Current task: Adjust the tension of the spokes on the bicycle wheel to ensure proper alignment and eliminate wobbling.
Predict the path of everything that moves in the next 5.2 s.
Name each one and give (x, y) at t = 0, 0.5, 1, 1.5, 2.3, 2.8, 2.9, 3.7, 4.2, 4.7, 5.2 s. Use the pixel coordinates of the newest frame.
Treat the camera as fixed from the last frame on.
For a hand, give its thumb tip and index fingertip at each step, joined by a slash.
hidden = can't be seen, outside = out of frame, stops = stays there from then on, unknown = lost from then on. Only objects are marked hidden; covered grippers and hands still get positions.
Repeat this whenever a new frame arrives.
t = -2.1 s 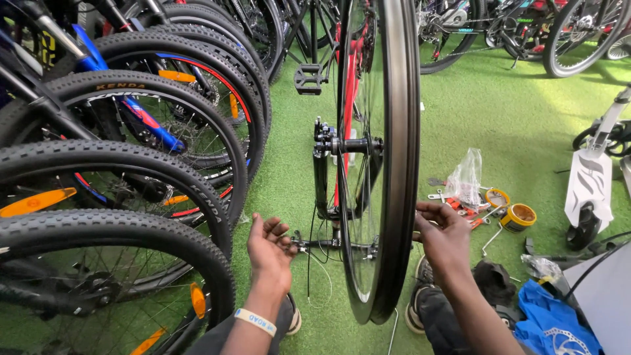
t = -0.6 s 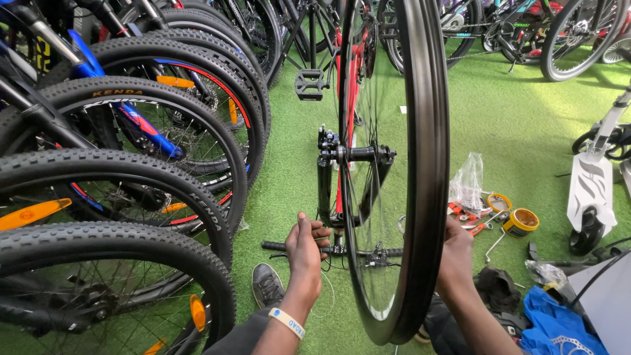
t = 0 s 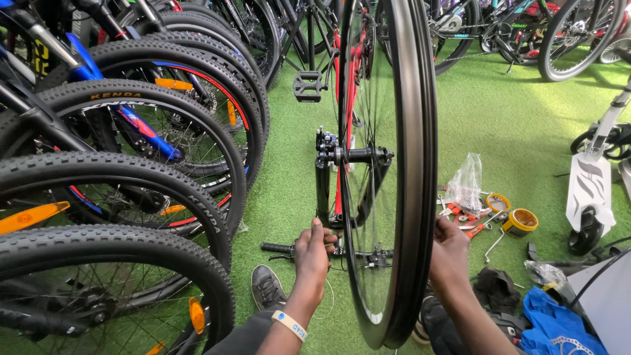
black spoked bicycle wheel without tire: (366, 156) (366, 155) (370, 157) (373, 158) (371, 156) (380, 160) (387, 160) (391, 162) (390, 162) (384, 166) (385, 173)
round silver spoke wrench: (443, 211) hidden hidden hidden hidden (421, 226) (424, 231) (417, 242) (405, 248) (397, 262) (391, 274)
left hand: (315, 220)/(330, 233) (323, 223)/(337, 238) (365, 276)/(379, 278) (347, 266)/(353, 255) (350, 240)/(362, 255) (361, 256)/(358, 242) (364, 253)/(357, 237) (377, 240)/(361, 202) (384, 285)/(369, 243) (388, 301)/(363, 258) (382, 292)/(368, 257)
right hand: (414, 232)/(412, 223) (417, 236)/(413, 233) (413, 233)/(413, 222) (419, 234)/(417, 236) (423, 227)/(410, 231) (421, 233)/(424, 225) (424, 231)/(433, 225) (422, 241)/(424, 235) (411, 251)/(413, 243) (403, 260)/(405, 251) (395, 275)/(399, 264)

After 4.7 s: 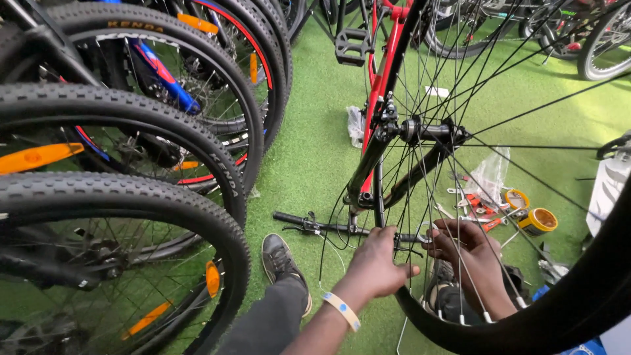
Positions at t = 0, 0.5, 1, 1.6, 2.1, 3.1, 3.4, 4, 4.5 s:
round silver spoke wrench: (427, 235) (419, 246) (400, 264) stops
left hand: (420, 272)/(393, 227) (416, 262)/(399, 226) (404, 255)/(393, 216) (390, 263)/(395, 257) (386, 264)/(394, 254) (384, 265)/(392, 256) (384, 267)/(395, 257) (389, 268)/(394, 263) (399, 278)/(392, 272)
right hand: (435, 233)/(435, 225) (425, 247)/(428, 238) (404, 269)/(407, 256) (400, 275)/(408, 263) (409, 264)/(411, 254) (396, 271)/(407, 259) (401, 271)/(406, 258) (400, 275)/(406, 261) (404, 267)/(400, 256)

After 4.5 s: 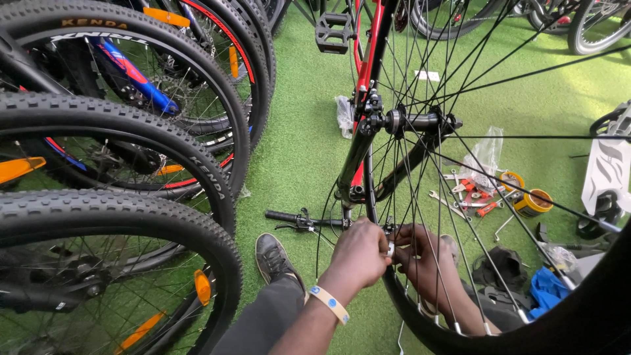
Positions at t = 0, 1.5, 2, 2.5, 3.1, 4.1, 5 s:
round silver spoke wrench: (390, 249) hidden (404, 243) (391, 245) (389, 248) (389, 250) (406, 236)
left hand: (393, 266)/(386, 260) (402, 276)/(404, 278) (387, 256)/(387, 251) (378, 260)/(380, 243) (380, 260)/(387, 244) (376, 265)/(382, 253) (378, 248)/(378, 210)
right hand: (398, 253)/(394, 243) (400, 254)/(389, 254) (416, 249)/(411, 235) (394, 256)/(396, 237) (395, 261)/(395, 239) (396, 249)/(390, 240) (412, 240)/(410, 229)

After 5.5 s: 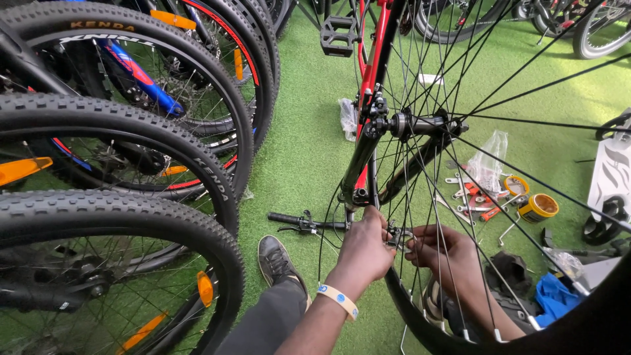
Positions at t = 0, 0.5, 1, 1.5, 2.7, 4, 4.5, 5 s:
round silver spoke wrench: (406, 243) (411, 240) (405, 252) (398, 257) (397, 263) (397, 256) (398, 250) (398, 258)
left hand: (393, 255)/(385, 228) (403, 257)/(387, 210) (404, 251)/(388, 210) (405, 252)/(390, 211) (406, 253)/(393, 215) (397, 255)/(395, 247) (400, 261)/(392, 237) (396, 258)/(391, 246)
right hand: (410, 243)/(413, 234) (416, 242)/(416, 232) (407, 254)/(407, 245) (403, 268)/(403, 251) (406, 269)/(405, 255) (402, 263)/(396, 249) (401, 267)/(398, 256) (403, 268)/(400, 251)

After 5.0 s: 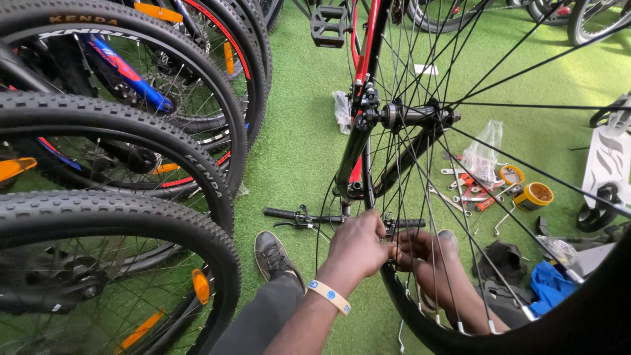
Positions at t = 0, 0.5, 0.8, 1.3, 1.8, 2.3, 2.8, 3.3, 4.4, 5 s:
round silver spoke wrench: (391, 251) (414, 250) (414, 242) (395, 247) (393, 249) (396, 249) (394, 251) (390, 249) stops
left hand: (388, 252)/(383, 240) (373, 242)/(385, 206) (379, 232)/(387, 225) (385, 237)/(388, 237) (390, 239)/(389, 236) (386, 247)/(388, 241) (391, 249)/(389, 243) (386, 252)/(388, 247) (382, 251)/(383, 240) (387, 262)/(377, 216)
right hand: (397, 261)/(393, 244) (410, 248)/(409, 241) (408, 239)/(411, 229) (392, 248)/(392, 235) (392, 245)/(391, 233) (393, 260)/(389, 238) (391, 256)/(385, 250) (394, 261)/(391, 246) (391, 260)/(390, 240) (399, 249)/(393, 237)

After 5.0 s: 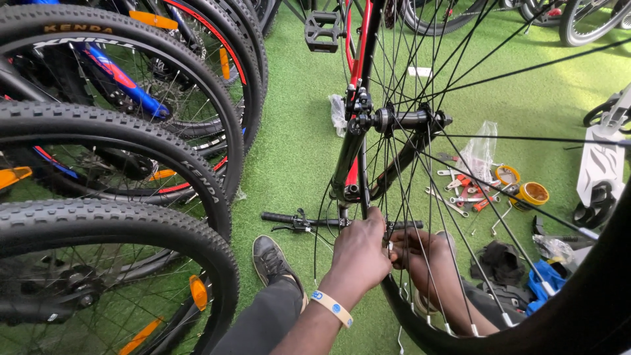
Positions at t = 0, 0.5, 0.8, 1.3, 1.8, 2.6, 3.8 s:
black spoked bicycle wheel without tire: (410, 121) (413, 118) (413, 118) (393, 115) (389, 120) (399, 120) (393, 117)
round silver spoke wrench: (388, 248) (394, 246) (396, 248) (400, 232) (409, 224) (430, 212) (418, 212)
left hand: (388, 261)/(376, 216) (381, 257)/(382, 232) (392, 252)/(387, 227) (377, 270)/(368, 247) (370, 264)/(367, 248) (310, 220)/(316, 217) (347, 216)/(348, 223)
right hand: (399, 249)/(393, 237) (394, 248)/(396, 237) (403, 249)/(393, 239) (413, 226)/(408, 222) (421, 226)/(411, 218) (434, 222)/(429, 214) (431, 219)/(425, 214)

